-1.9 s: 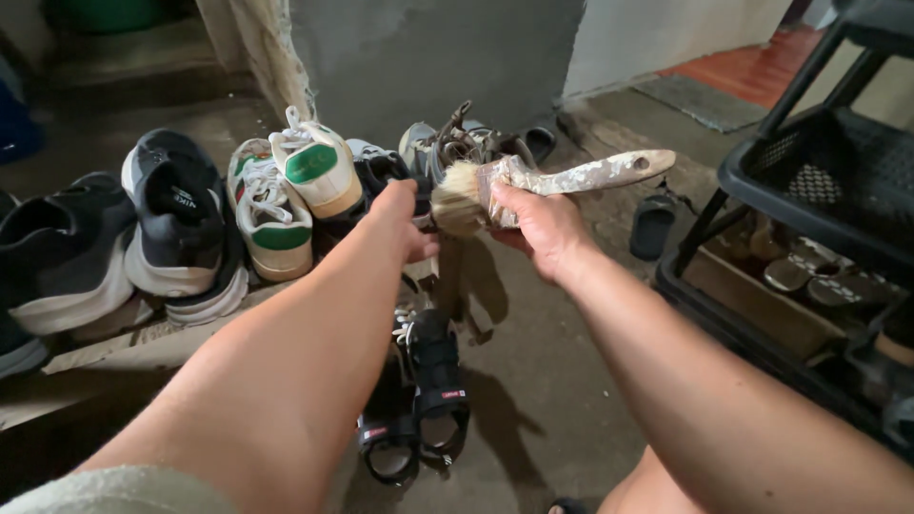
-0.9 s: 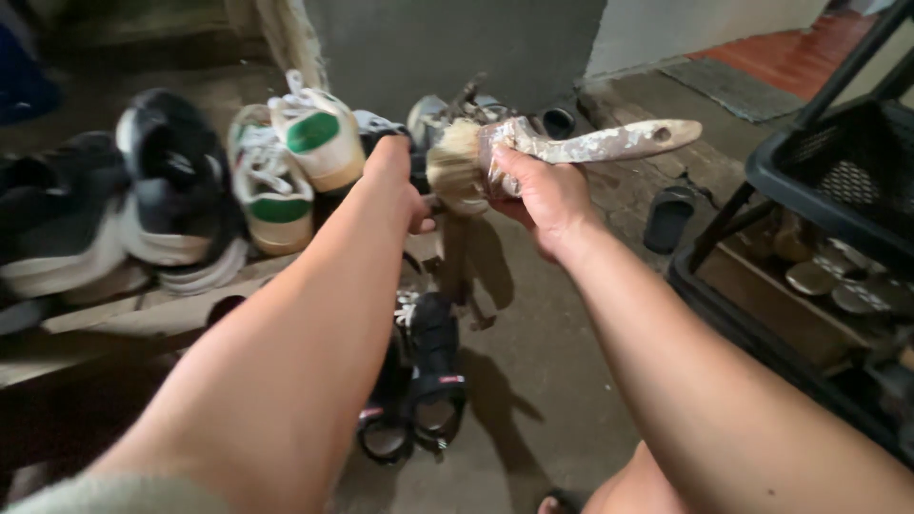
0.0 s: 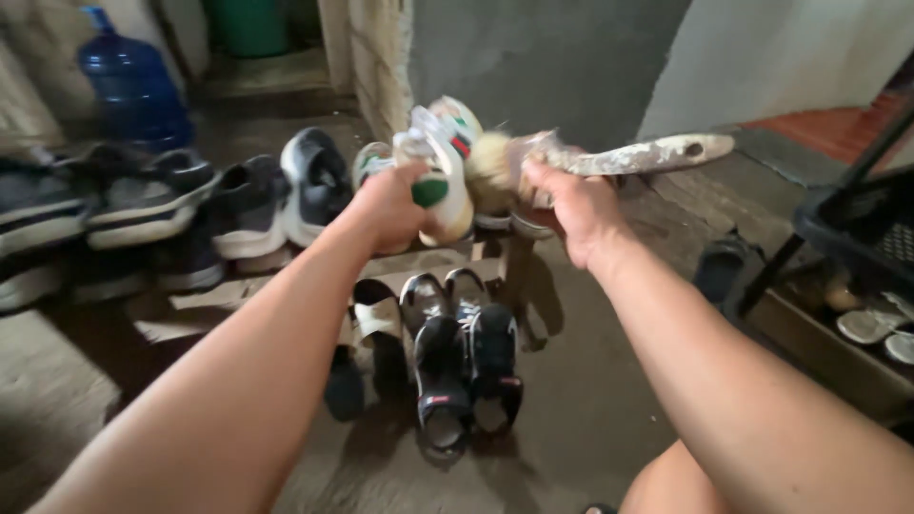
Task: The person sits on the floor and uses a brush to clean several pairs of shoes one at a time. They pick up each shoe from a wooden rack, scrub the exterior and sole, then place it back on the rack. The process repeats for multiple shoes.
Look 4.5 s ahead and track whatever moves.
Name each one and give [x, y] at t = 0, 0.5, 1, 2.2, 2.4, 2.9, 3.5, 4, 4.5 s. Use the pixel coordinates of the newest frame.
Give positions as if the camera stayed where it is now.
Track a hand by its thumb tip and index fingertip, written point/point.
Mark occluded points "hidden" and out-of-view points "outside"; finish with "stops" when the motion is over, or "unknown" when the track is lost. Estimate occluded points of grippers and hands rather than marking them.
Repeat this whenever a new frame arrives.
paint-stained wooden paintbrush: [586, 163] [539, 209] [446, 294] [445, 301] [409, 310] [452, 313] [393, 396] [359, 380] [452, 372]
white sneaker with green and red stripes: [440, 168] [398, 323] [373, 382] [418, 356] [393, 359] [362, 349] [350, 332] [322, 299] [370, 363]
left hand: [436, 229]/[428, 176] [322, 416]/[350, 380] [284, 472]/[297, 465] [321, 444]/[336, 440] [312, 451]/[334, 438] [317, 448]/[313, 423] [273, 334]/[286, 347] [217, 327]/[239, 338] [346, 396]/[341, 385]
right hand: [530, 163]/[529, 152] [491, 222]/[495, 206] [400, 316]/[407, 312] [417, 317]/[419, 296] [362, 342]/[364, 325] [402, 327]/[411, 313] [359, 396]/[351, 383] [337, 367]/[324, 360] [407, 375]/[412, 363]

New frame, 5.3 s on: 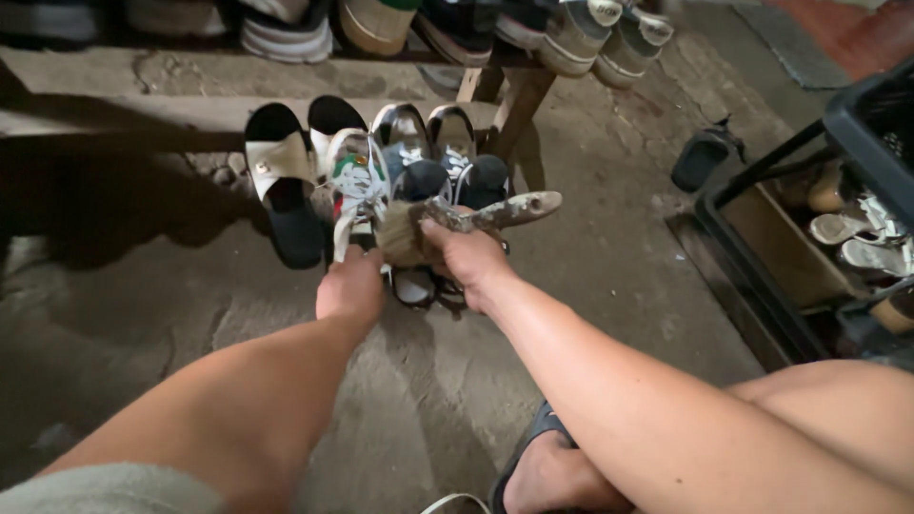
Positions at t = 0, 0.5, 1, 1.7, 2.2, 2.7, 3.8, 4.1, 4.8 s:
paint-stained wooden paintbrush: [468, 221] [448, 211] [523, 85] [586, 36] [529, 70] [398, 109] [428, 112] [498, 99] [507, 117]
white sneaker with green and red stripes: [357, 193] [353, 208] [360, 243] stops
white sneaker with green and red stripes: [377, 21] [377, 21] [377, 21] outside [356, 116] [271, 200] [281, 191] [294, 189] [329, 183]
left hand: [373, 277]/[379, 267] [375, 287]/[366, 275] outside/[389, 22] [401, 13]/[406, 28] [349, 156]/[306, 159] [308, 206]/[206, 146] [329, 198]/[222, 120] [324, 192]/[222, 117] [321, 201]/[237, 136]
right hand: [426, 222]/[424, 217] [410, 216]/[413, 216] [484, 74]/[481, 76] [534, 22]/[522, 23] [476, 70]/[483, 56] [327, 110]/[329, 110] [338, 104]/[355, 104] [426, 92]/[429, 88] [456, 115]/[467, 102]

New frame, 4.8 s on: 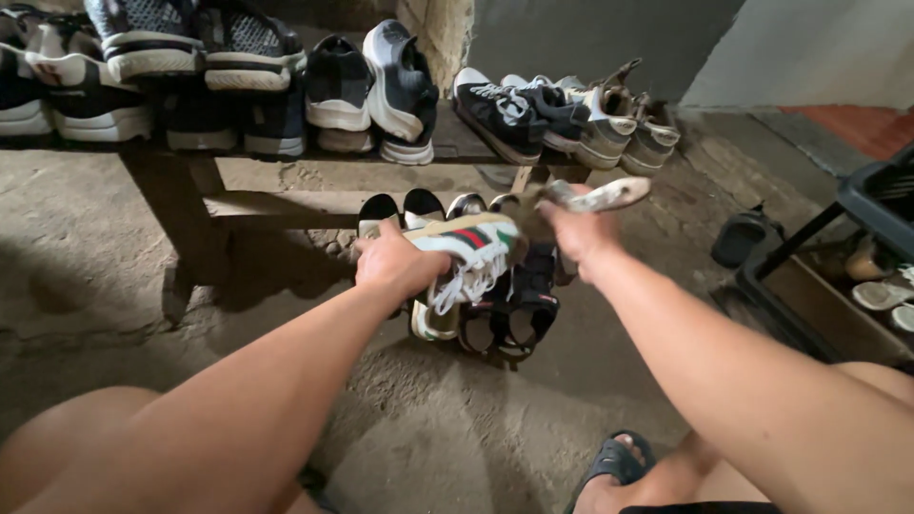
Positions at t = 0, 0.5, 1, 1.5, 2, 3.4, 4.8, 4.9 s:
paint-stained wooden paintbrush: [574, 201] [598, 199] [602, 193] [595, 185] [546, 179] [609, 210] [572, 273] [580, 245]
white sneaker with green and red stripes: [460, 250] [468, 252] [474, 251] [476, 248] [476, 272] [500, 254] [449, 186] [424, 183]
left hand: [446, 265]/[387, 225] [444, 265]/[391, 241] [447, 265]/[408, 252] [448, 256]/[433, 264] [466, 273]/[401, 226] [462, 308]/[474, 311] [472, 258]/[472, 266] [464, 245]/[465, 255]
right hand: [537, 202]/[542, 193] [552, 200]/[556, 194] [545, 199]/[539, 189] [548, 188]/[549, 177] [489, 197]/[478, 195] [570, 194]/[583, 163] [524, 254]/[510, 265] [536, 227]/[523, 234]

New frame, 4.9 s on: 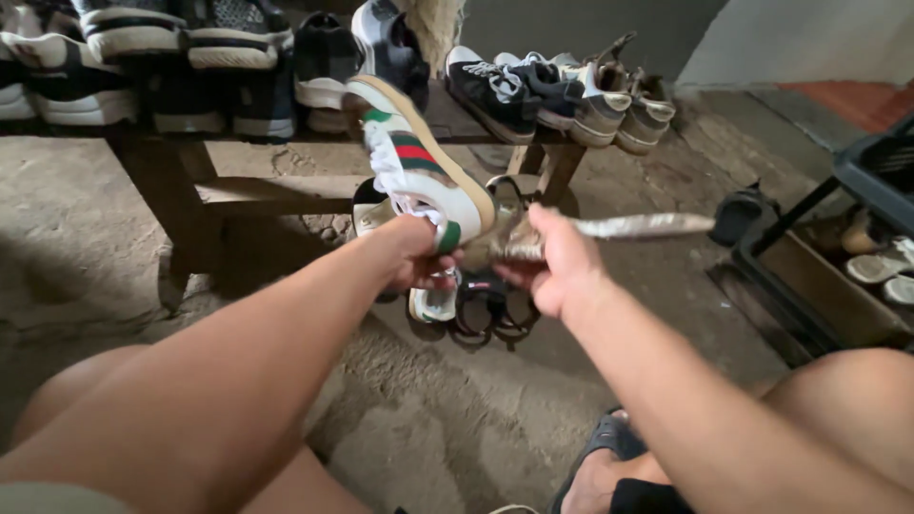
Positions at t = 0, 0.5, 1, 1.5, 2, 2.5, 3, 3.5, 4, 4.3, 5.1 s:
paint-stained wooden paintbrush: [578, 230] [561, 226] [608, 145] [540, 168] [498, 181] [477, 181] [486, 183] [505, 190] [495, 181] [572, 176] [540, 184]
white sneaker with green and red stripes: [420, 164] [419, 151] [452, 210] [461, 252] [455, 264] [453, 265] [446, 253] [448, 242] [440, 250] [452, 228] [445, 244]
left hand: [461, 229]/[461, 239] [423, 231]/[429, 236] [405, 257]/[391, 251] [411, 249]/[397, 235] [418, 249]/[404, 237] [416, 228]/[402, 214] [400, 230]/[384, 209] [396, 220]/[378, 199] [397, 228]/[390, 223] [391, 218]/[382, 211] [392, 227]/[383, 224]
right hand: [533, 211]/[520, 219] [523, 202]/[516, 208] [539, 162]/[544, 148] [486, 173]/[485, 169] [437, 191]/[433, 187] [423, 200]/[430, 187] [432, 199]/[433, 179] [457, 207]/[460, 179] [436, 192]/[435, 171] [521, 173]/[530, 157] [479, 193]/[474, 184]

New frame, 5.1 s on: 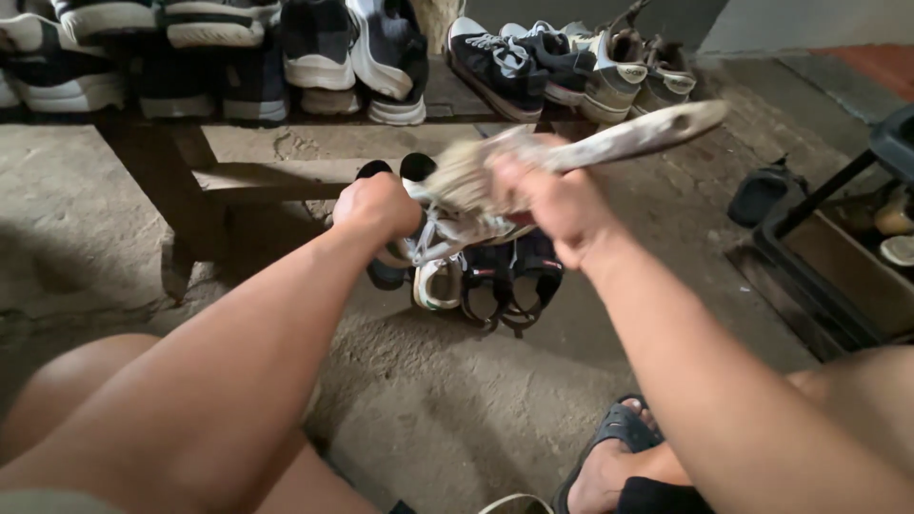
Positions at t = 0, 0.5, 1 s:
paint-stained wooden paintbrush: [564, 157] [577, 164] [581, 201]
white sneaker with green and red stripes: [460, 226] [442, 235] [439, 183]
left hand: [405, 210]/[394, 206] [433, 233]/[438, 241] [440, 235]/[434, 237]
right hand: [497, 170]/[491, 160] [510, 176]/[507, 165] [517, 209]/[514, 189]

